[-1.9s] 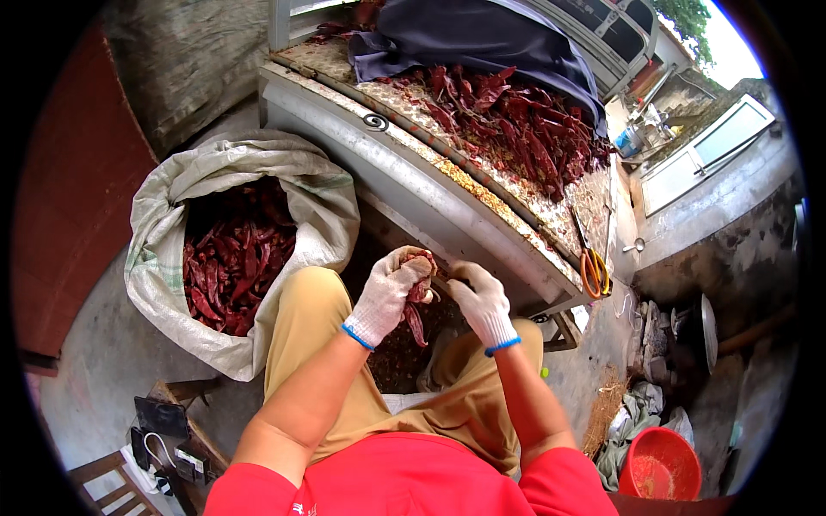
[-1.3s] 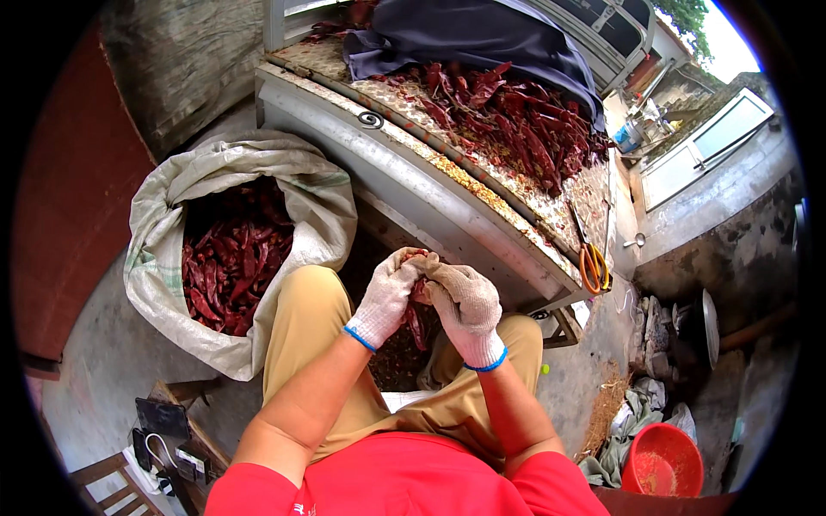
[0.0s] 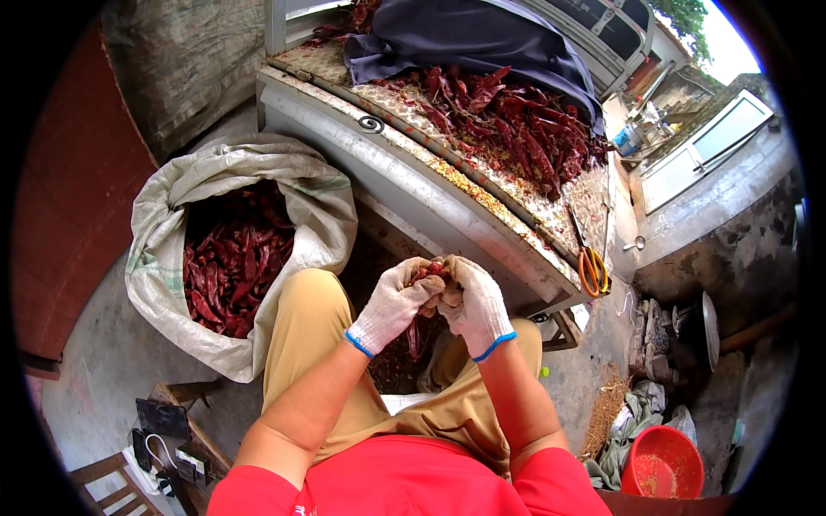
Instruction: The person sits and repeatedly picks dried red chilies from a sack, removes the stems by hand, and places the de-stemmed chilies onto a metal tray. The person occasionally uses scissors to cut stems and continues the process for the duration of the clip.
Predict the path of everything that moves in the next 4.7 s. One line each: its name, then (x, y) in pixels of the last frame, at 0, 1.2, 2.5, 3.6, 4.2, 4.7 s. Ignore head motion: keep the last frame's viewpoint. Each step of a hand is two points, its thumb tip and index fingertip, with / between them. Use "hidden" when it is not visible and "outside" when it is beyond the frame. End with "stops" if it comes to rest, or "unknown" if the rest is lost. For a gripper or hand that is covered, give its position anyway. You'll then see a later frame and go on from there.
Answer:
left hand: (439, 279)/(441, 273) (370, 237)/(360, 214) (431, 257)/(439, 259) (442, 285)/(438, 277) (443, 277)/(436, 275) (444, 273)/(441, 273)
right hand: (451, 260)/(439, 267) (519, 174)/(534, 171) (451, 256)/(450, 241) (456, 248)/(448, 266) (470, 255)/(471, 248) (543, 177)/(550, 172)

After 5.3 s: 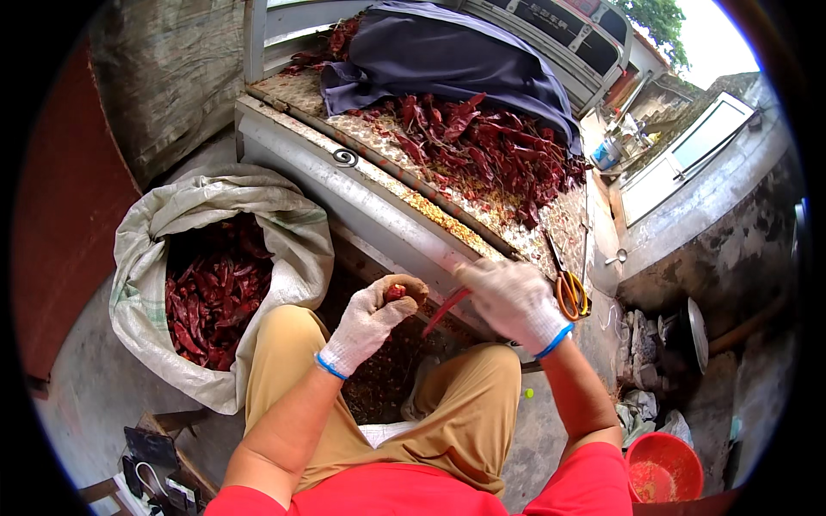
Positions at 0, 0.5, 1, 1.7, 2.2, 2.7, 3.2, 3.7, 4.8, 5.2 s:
dried red chili: (395, 293) (402, 294) (401, 294) (403, 300) (410, 309) (387, 289) hidden hidden hidden hidden
long dried red chili: (445, 310) (399, 329) (394, 332) (404, 330) (417, 330) (395, 318) hidden hidden hidden hidden
small dried red chili: hidden hidden hidden hidden hidden (535, 215) (534, 209) (521, 201) (404, 314) (403, 311)
left hand: (415, 303)/(419, 288) (416, 303)/(422, 289) (419, 304)/(424, 296) (419, 308)/(419, 304) (426, 319)/(426, 317) (397, 297)/(400, 290) (257, 252)/(244, 224) (394, 283)/(383, 239) (413, 315)/(416, 318) (413, 311)/(414, 318)
right hand: (477, 288)/(471, 270) (430, 293)/(420, 264) (423, 294)/(418, 282) (428, 275)/(412, 290) (430, 287)/(423, 299) (457, 290)/(454, 287) (521, 218)/(532, 212) (523, 227)/(518, 206) (420, 309)/(411, 287) (416, 292)/(404, 293)

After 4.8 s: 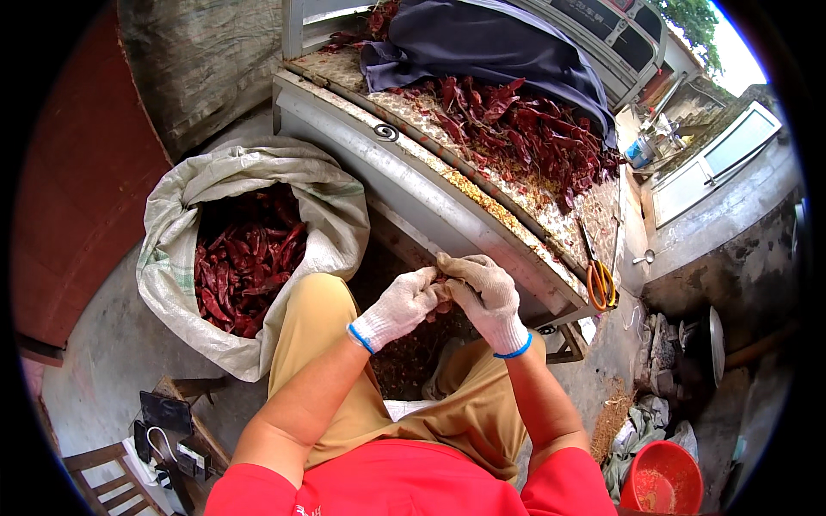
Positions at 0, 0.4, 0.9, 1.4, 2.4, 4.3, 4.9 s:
left hand: (445, 290)/(448, 294) (445, 285)/(445, 294) (448, 294)/(446, 300) (453, 303)/(447, 311) (454, 292)/(454, 300) (449, 295)/(451, 297) (442, 286)/(447, 288)
right hand: (452, 284)/(445, 261) (449, 268)/(437, 268) (452, 263)/(440, 273) (452, 273)/(448, 285) (459, 288)/(449, 273) (532, 249)/(528, 252) (565, 215)/(573, 215)

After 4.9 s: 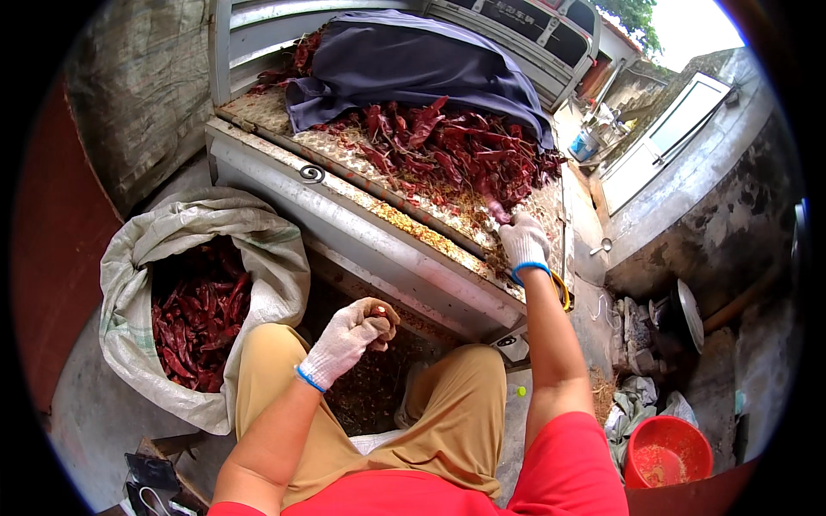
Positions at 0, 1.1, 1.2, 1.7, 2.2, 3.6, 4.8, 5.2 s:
bunch of dried red chilies: (497, 210) (383, 316) (381, 314) (380, 316) (391, 321) (358, 298) (363, 303) (367, 306)
dried red chili: hidden hidden hidden hidden hidden (424, 254) (376, 305) (382, 308)
left hand: (385, 321)/(390, 322) (400, 324)/(402, 309) (398, 329)/(399, 316) (397, 330)/(398, 311) (394, 332)/(400, 322) (371, 300)/(372, 299) (378, 307)/(380, 301) (377, 314)/(379, 308)
right hand: (505, 226)/(515, 224) (395, 312)/(392, 303) (396, 310)/(391, 296) (386, 316)/(383, 304) (400, 291)/(397, 302) (427, 273)/(426, 275) (384, 291)/(377, 286) (386, 288)/(375, 291)

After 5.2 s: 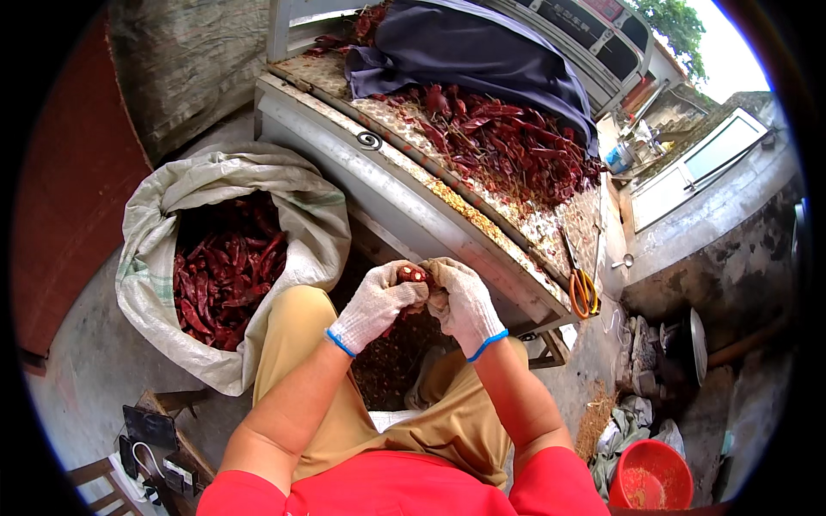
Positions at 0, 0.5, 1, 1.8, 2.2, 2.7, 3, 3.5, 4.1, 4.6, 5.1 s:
bunch of dried red chilies: (410, 280) (404, 277) (393, 273) (388, 262) (409, 274) (408, 281) (410, 285) (409, 287) (410, 292) (383, 272) (359, 254)
long-stemmed dried red chili: hidden hidden (470, 139) (468, 207) (432, 270) (418, 308) (414, 314) (418, 311) (408, 321) hidden hidden
left hand: (420, 289)/(422, 284) (414, 282)/(416, 273) (407, 277)/(408, 271) (406, 266)/(406, 258) (427, 284)/(426, 271) (423, 286)/(420, 267) (431, 295)/(420, 273) (428, 302)/(435, 272) (431, 301)/(429, 294) (393, 267)/(395, 253) (371, 249)/(366, 239)
right hand: (431, 264)/(420, 267) (459, 283)/(455, 272) (464, 150)/(477, 135) (517, 209)/(507, 208) (462, 266)/(446, 277) (469, 271)/(444, 294) (439, 277)/(433, 259) (432, 285)/(424, 267) (436, 273)/(424, 268) (461, 287)/(458, 277) (487, 162)/(500, 144)

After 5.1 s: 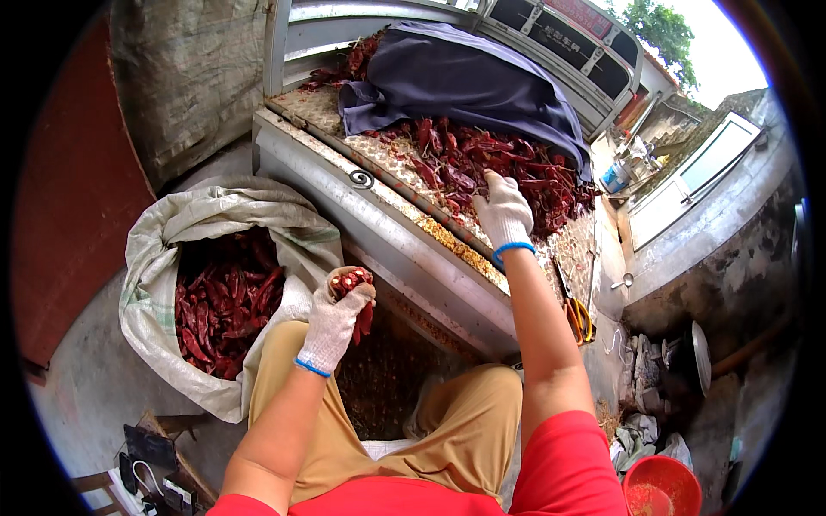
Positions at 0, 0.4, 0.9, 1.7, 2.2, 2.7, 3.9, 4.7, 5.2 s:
bunch of dried red chilies: (354, 292) (367, 295) (391, 310) (388, 312) (392, 316) (379, 309) hidden hidden hidden
dried red chili: hidden (501, 195) (419, 309) (400, 307) (401, 310) (396, 304) hidden hidden hidden
dried red chili: hidden hidden hidden hidden hidden hidden (480, 218) (419, 324) (413, 333)
left hand: (365, 286)/(361, 276) (380, 289)/(375, 282) (411, 330)/(406, 306) (412, 332)/(410, 301) (414, 326)/(413, 302) (398, 320)/(396, 299) (382, 303)/(368, 263) (414, 318)/(422, 318) (422, 329)/(424, 332)
right hand: (478, 196)/(492, 177) (501, 188)/(501, 184) (442, 303)/(437, 293) (413, 309)/(406, 298) (414, 308)/(409, 301) (445, 311)/(439, 294) (485, 222)/(487, 221) (428, 329)/(432, 303) (421, 322)/(419, 313)

